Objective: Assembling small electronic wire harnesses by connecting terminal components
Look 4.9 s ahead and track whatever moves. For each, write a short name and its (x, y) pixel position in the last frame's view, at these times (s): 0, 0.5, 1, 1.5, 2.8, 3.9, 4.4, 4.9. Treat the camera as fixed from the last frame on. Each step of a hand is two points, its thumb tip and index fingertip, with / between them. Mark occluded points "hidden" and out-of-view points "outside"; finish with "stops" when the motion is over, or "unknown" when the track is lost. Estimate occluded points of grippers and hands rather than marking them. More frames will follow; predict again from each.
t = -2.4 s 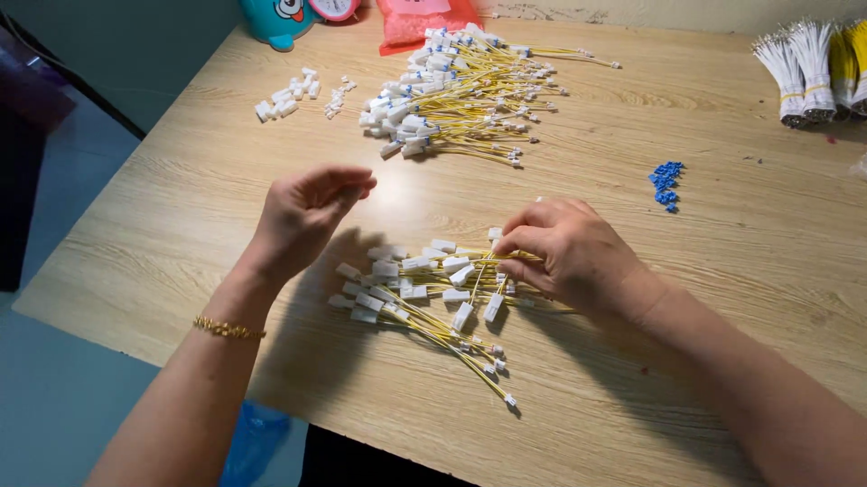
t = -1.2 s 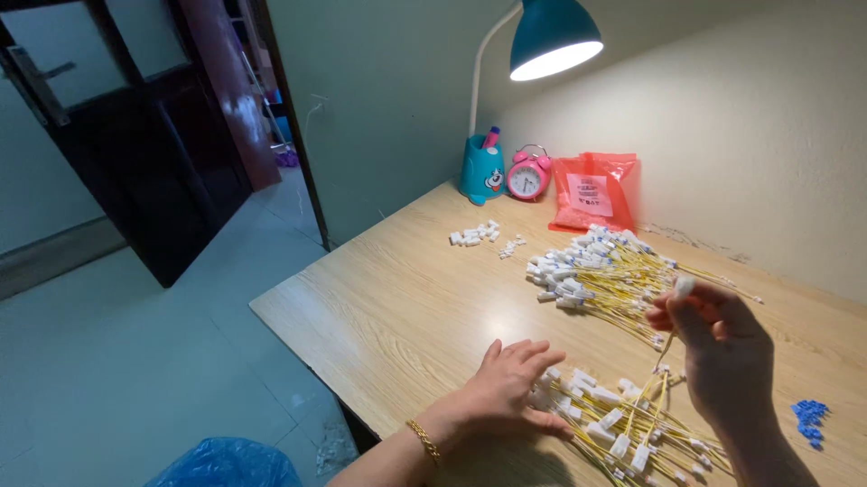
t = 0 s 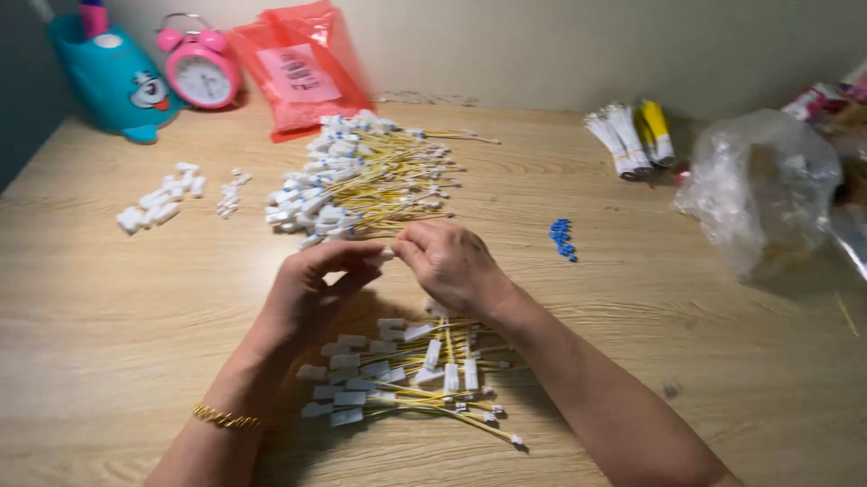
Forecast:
yellow wire harness with white connector: (387, 253) (359, 247) (363, 249) (350, 236) (352, 232) (346, 235) stops
small blue clip: hidden (576, 260) (570, 253) hidden (360, 230) (354, 231) stops
left hand: (382, 270)/(389, 242) (350, 246)/(352, 237) (356, 249)/(357, 238) (343, 236)/(345, 227) (343, 233)/(347, 227) (335, 235)/(343, 224) (329, 230)/(328, 219) (329, 231)/(323, 206)
right hand: (398, 243)/(398, 251) (592, 265)/(589, 256) (576, 261)/(584, 254) (404, 241)/(402, 232) (354, 236)/(357, 221) (353, 237)/(348, 228) (371, 238)/(357, 222) (418, 322)/(433, 314)

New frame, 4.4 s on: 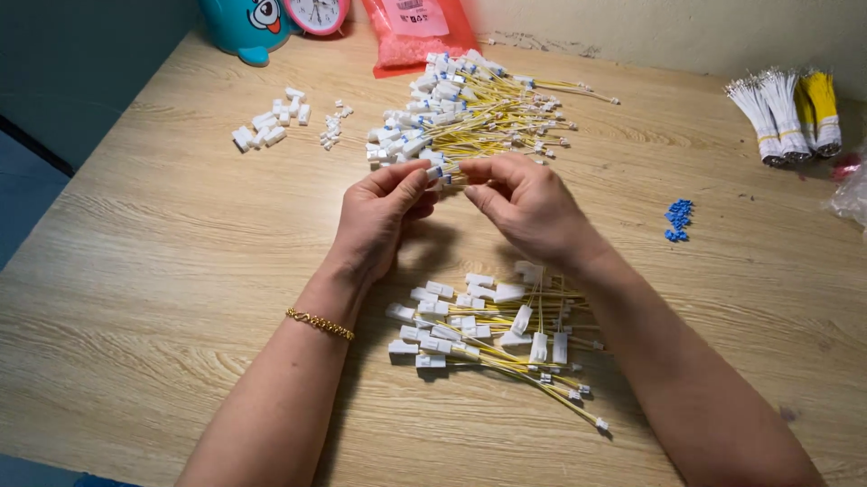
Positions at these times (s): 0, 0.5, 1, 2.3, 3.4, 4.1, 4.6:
yellow wire harness with white connector: (509, 291) (503, 275) (464, 202) (456, 194) (460, 197) stops
small blue clip: hidden hidden hidden (665, 264) (594, 276) (551, 219) (520, 178)
left hand: (425, 174)/(424, 163) (428, 175)/(423, 148) (462, 203)/(470, 189) (452, 200)/(457, 182) (455, 202)/(461, 184) stops
right hand: (473, 187)/(460, 169) (506, 283)/(523, 277) (466, 209)/(477, 207) (675, 266)/(666, 254) (608, 264)/(594, 264) (607, 251)/(603, 254) (533, 178)/(515, 171)

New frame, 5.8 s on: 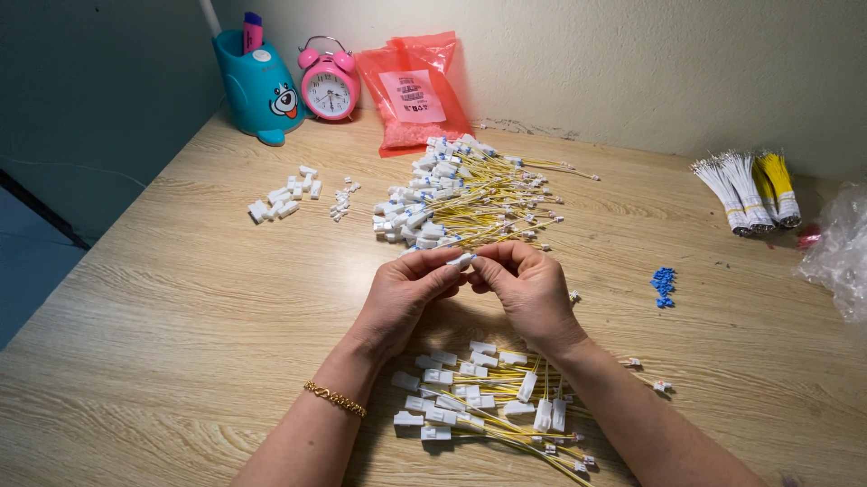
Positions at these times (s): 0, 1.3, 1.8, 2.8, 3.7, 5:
right hand: (468, 257)/(473, 252) (465, 255)/(468, 249) (467, 252)/(470, 248) (476, 266)/(471, 249) (483, 261)/(480, 253) (480, 273)/(471, 257)

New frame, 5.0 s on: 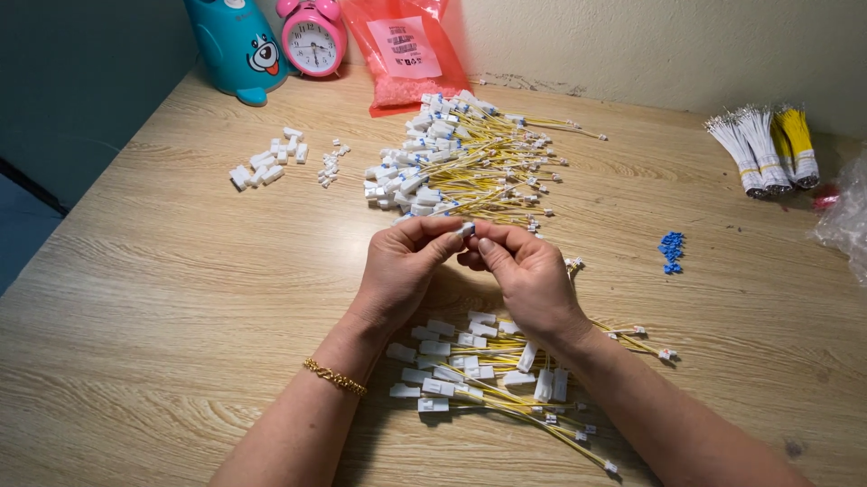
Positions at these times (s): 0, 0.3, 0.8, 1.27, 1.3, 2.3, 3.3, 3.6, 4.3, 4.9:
yellow wire harness with white connector: (466, 230) (443, 212) (428, 206) (440, 219) (440, 219) hidden hidden hidden hidden hidden
yellow wire harness with white connector: hidden hidden hidden (544, 310) (544, 311) (487, 246) (449, 229) (449, 230) (455, 232) (438, 219)
small blue clip: (471, 230) (449, 215) (436, 206) hidden hidden hidden hidden hidden hidden hidden
small blue clip: hidden hidden hidden hidden hidden hidden (675, 270) (680, 269) (583, 228) (583, 228)
left hand: (466, 233)/(464, 216) (439, 212)/(438, 201) (410, 202)/(419, 195) (406, 202)/(403, 183) (407, 203)/(401, 182) (464, 236)/(476, 229) (438, 227)/(443, 219) (440, 229)/(446, 221) (450, 228)/(454, 220) (426, 213)/(436, 208)
right hand: (480, 241)/(471, 224) (465, 263)/(451, 250) (489, 324)/(505, 316) (530, 313)/(532, 308) (533, 312)/(536, 308) (503, 251)/(502, 247) (675, 262)/(671, 257) (672, 278)/(666, 265) (647, 263)/(644, 251) (568, 234)/(554, 229)

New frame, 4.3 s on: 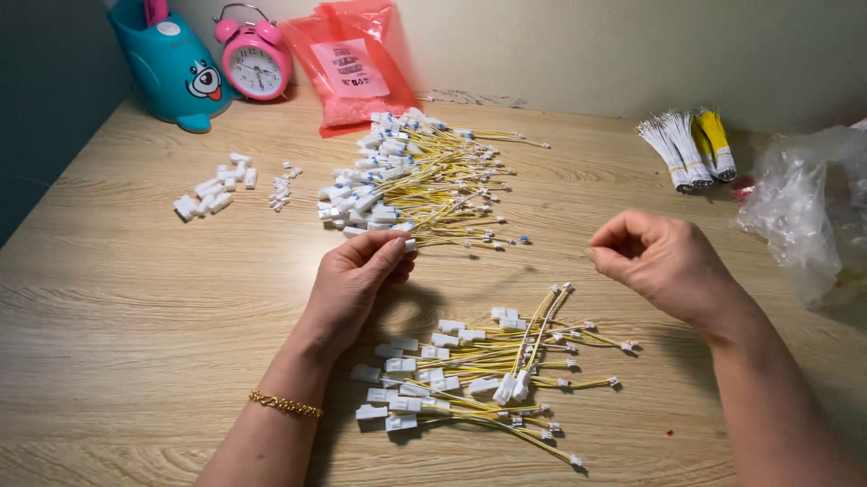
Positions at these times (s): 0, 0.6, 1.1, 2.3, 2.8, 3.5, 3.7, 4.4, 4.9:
yellow wire harness with white connector: (409, 245) (392, 233) (393, 232) (408, 232) (405, 233) (402, 240) (403, 239) (394, 234) (394, 234)
small blue clip: (524, 241) (524, 241) (501, 211) (391, 224) (395, 230) (386, 238) (383, 235) (373, 234) (368, 233)
left hand: (404, 242)/(408, 233) (379, 228)/(389, 223) (381, 229)/(390, 223) (403, 241)/(401, 225) (399, 236)/(399, 225) (389, 231)/(399, 228) (387, 228)/(402, 227) (378, 227)/(391, 223) (379, 227)/(390, 224)
right hand: (590, 259)/(587, 248) (519, 238)/(505, 234) (503, 233)/(504, 229) (408, 232)/(414, 222) (410, 236)/(409, 229) (411, 244)/(409, 229) (409, 242)/(409, 229) (404, 258)/(400, 225) (403, 257)/(395, 226)

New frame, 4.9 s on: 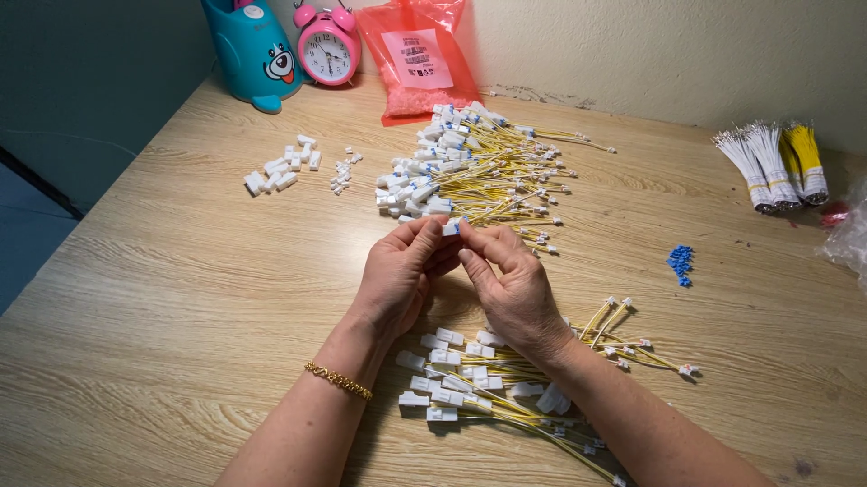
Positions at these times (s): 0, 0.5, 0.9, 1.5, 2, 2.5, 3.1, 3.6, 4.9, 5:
yellow wire harness with white connector: hidden hidden hidden hidden hidden (558, 397) (558, 397) (558, 397) (514, 288) (518, 280)
left hand: (436, 220)/(446, 217) (437, 219)/(444, 216) (445, 223)/(457, 222) (444, 224)/(457, 222) (441, 223)/(450, 218) (446, 224)/(451, 219) (437, 222)/(434, 201) (435, 231)/(438, 206) (452, 231)/(462, 219) (458, 231)/(470, 217)
right hand: (460, 251)/(454, 220) (458, 250)/(451, 223) (463, 240)/(464, 224) (459, 240)/(466, 220) (466, 242)/(462, 221) (463, 250)/(460, 223) (575, 281)/(563, 273) (572, 368)/(570, 362) (547, 291)/(549, 287) (553, 283)/(550, 285)

